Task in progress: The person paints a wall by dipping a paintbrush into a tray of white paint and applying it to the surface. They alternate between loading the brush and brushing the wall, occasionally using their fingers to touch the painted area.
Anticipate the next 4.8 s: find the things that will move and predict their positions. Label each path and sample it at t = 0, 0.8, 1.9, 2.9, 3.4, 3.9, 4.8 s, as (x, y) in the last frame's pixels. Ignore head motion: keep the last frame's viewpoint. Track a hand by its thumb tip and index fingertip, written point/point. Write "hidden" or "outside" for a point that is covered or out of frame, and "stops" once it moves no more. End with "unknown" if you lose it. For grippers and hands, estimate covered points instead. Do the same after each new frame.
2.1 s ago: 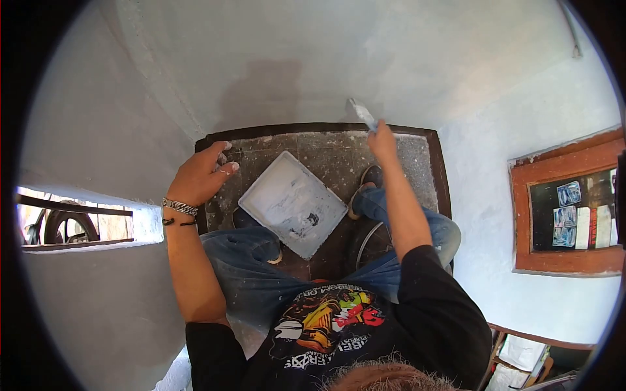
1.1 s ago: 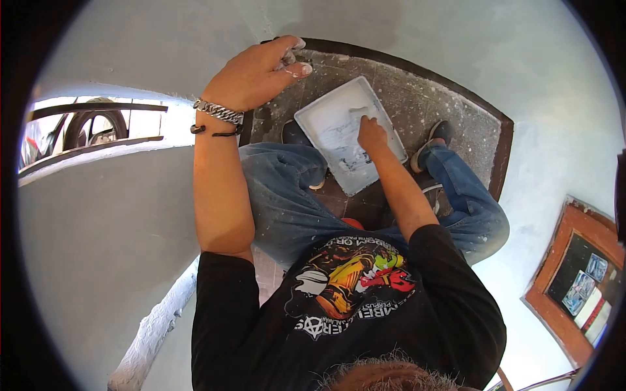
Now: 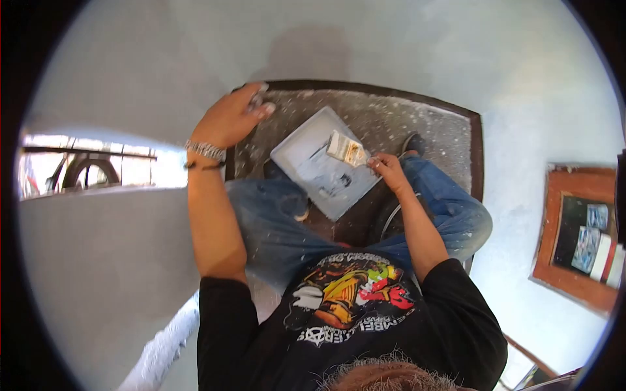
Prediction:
paintbrush with light blue handle: (352, 152) (449, 39) (514, 3) outside hidden hidden hidden
left hand: (269, 109)/(261, 91) (272, 109)/(264, 90) (280, 113)/(270, 96) (268, 117)/(260, 100) (281, 110)/(272, 93) (278, 113)/(270, 96) (288, 112)/(280, 95)
right hand: (369, 161)/(369, 167) (461, 61)/(464, 72) (527, 28)/(530, 40) (513, 2)/outside unknown

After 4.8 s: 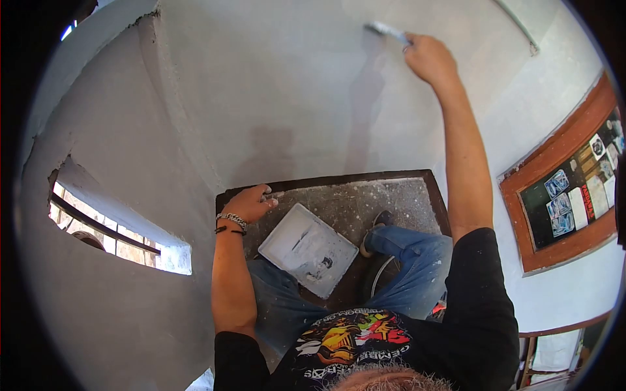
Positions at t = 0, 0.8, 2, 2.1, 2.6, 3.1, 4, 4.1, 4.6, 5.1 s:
paintbrush with light blue handle: (389, 32) (352, 152) (374, 80) (356, 74) (331, 164) (389, 114) (333, 234) (326, 239) (299, 252) (322, 231)
left hand: (275, 203)/(266, 192) (282, 196)/(273, 188) (274, 196)/(266, 187) (275, 197)/(267, 187) (274, 196)/(266, 189) (285, 193)/(276, 184) (322, 360)/(306, 370) (353, 336)/(324, 352) (242, 333)/(239, 335) (197, 336)/(205, 325)
right hand: (412, 47)/(404, 38) (359, 159)/(355, 166) (381, 107)/(374, 109) (363, 101)/(355, 105) (338, 176)/(335, 182) (397, 131)/(391, 133) (340, 247)/(339, 238) (333, 254)/(331, 244) (316, 257)/(306, 252) (333, 239)/(328, 232)

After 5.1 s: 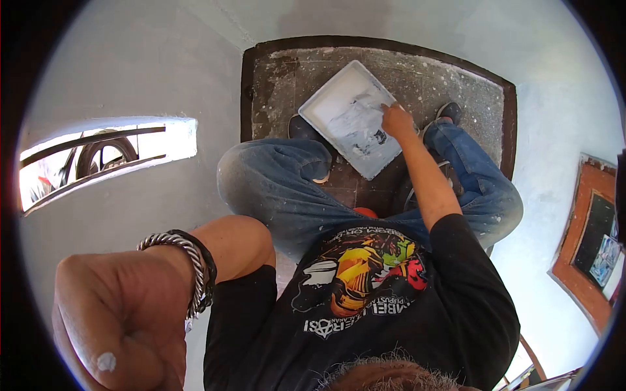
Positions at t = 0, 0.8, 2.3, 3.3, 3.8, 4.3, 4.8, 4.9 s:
paintbrush with light blue handle: (376, 105) (346, 122) (397, 102) (508, 28) (474, 42) (513, 35) (506, 25) (502, 34)
left hand: outside (106, 45)/(131, 3) (149, 5)/outside outside outside outside outside outside
right hand: (387, 118)/(383, 107) (360, 134)/(356, 125) (408, 131)/(408, 122) (509, 46)/(511, 54) (473, 53)/(477, 59) (519, 58)/(521, 65) (509, 44)/(508, 53) (506, 55)/(509, 61)

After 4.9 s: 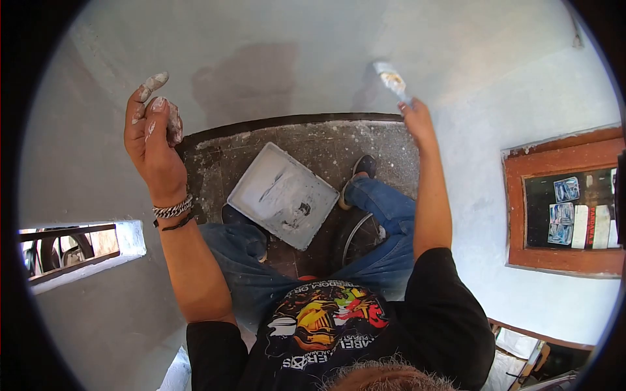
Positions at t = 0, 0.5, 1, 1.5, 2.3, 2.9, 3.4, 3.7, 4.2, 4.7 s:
paintbrush with light blue handle: (393, 83) (384, 81) (427, 28) (373, 91) (390, 51) (449, 16) outside (381, 42) (296, 119) (284, 186)
left hand: (158, 101)/(162, 77) (166, 100)/(170, 74) (163, 111)/(162, 86) (166, 110)/(167, 86) (165, 109)/(165, 86) (162, 113)/(158, 89) (168, 113)/(164, 88) (167, 115)/(162, 91) (118, 134)/(121, 112) (119, 133)/(120, 112)
right hand: (399, 103)/(403, 107) (386, 93)/(389, 100) (422, 57)/(424, 57) (375, 104)/(379, 112) (391, 85)/(396, 64) (462, 49)/(461, 29) (417, 31)/(431, 7) (393, 75)/(394, 54) (326, 133)/(313, 116) (287, 197)/(291, 194)

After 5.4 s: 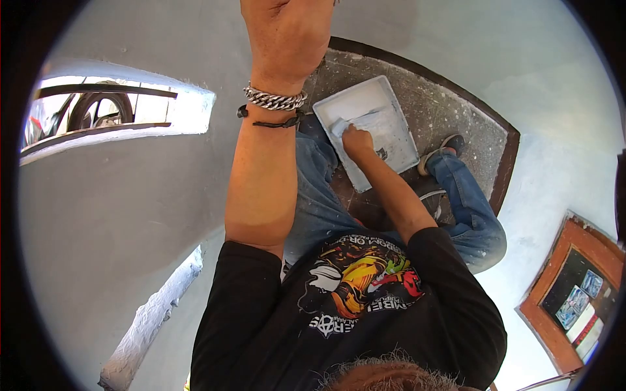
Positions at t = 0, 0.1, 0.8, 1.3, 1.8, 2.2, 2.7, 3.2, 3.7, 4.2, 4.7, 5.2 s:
paintbrush with light blue handle: (341, 128) (349, 129) (385, 147) (442, 137) hidden hidden (589, 80) (583, 78) (574, 49) hidden hidden hidden
right hand: (350, 139)/(350, 135) (358, 141)/(358, 138) (396, 164)/(397, 162) (446, 168)/(447, 163) unknown

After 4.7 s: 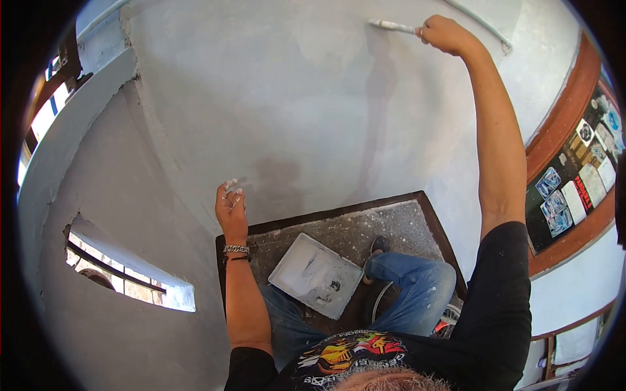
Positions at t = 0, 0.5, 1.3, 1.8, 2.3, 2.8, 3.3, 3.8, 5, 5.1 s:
paintbrush with light blue handle: (394, 26) (373, 12) (322, 67) (312, 64) (341, 13) (345, 85) (352, 95) outside (296, 30) (312, 14)
right hand: (414, 35)/(428, 46) (399, 14)/(405, 11) (331, 90)/(335, 88) (327, 109)/(322, 78) (360, 43)/(359, 19) (362, 123)/(360, 98) (369, 126)/(366, 105) (380, 2)/outside (323, 41)/(317, 37) (338, 26)/(333, 21)

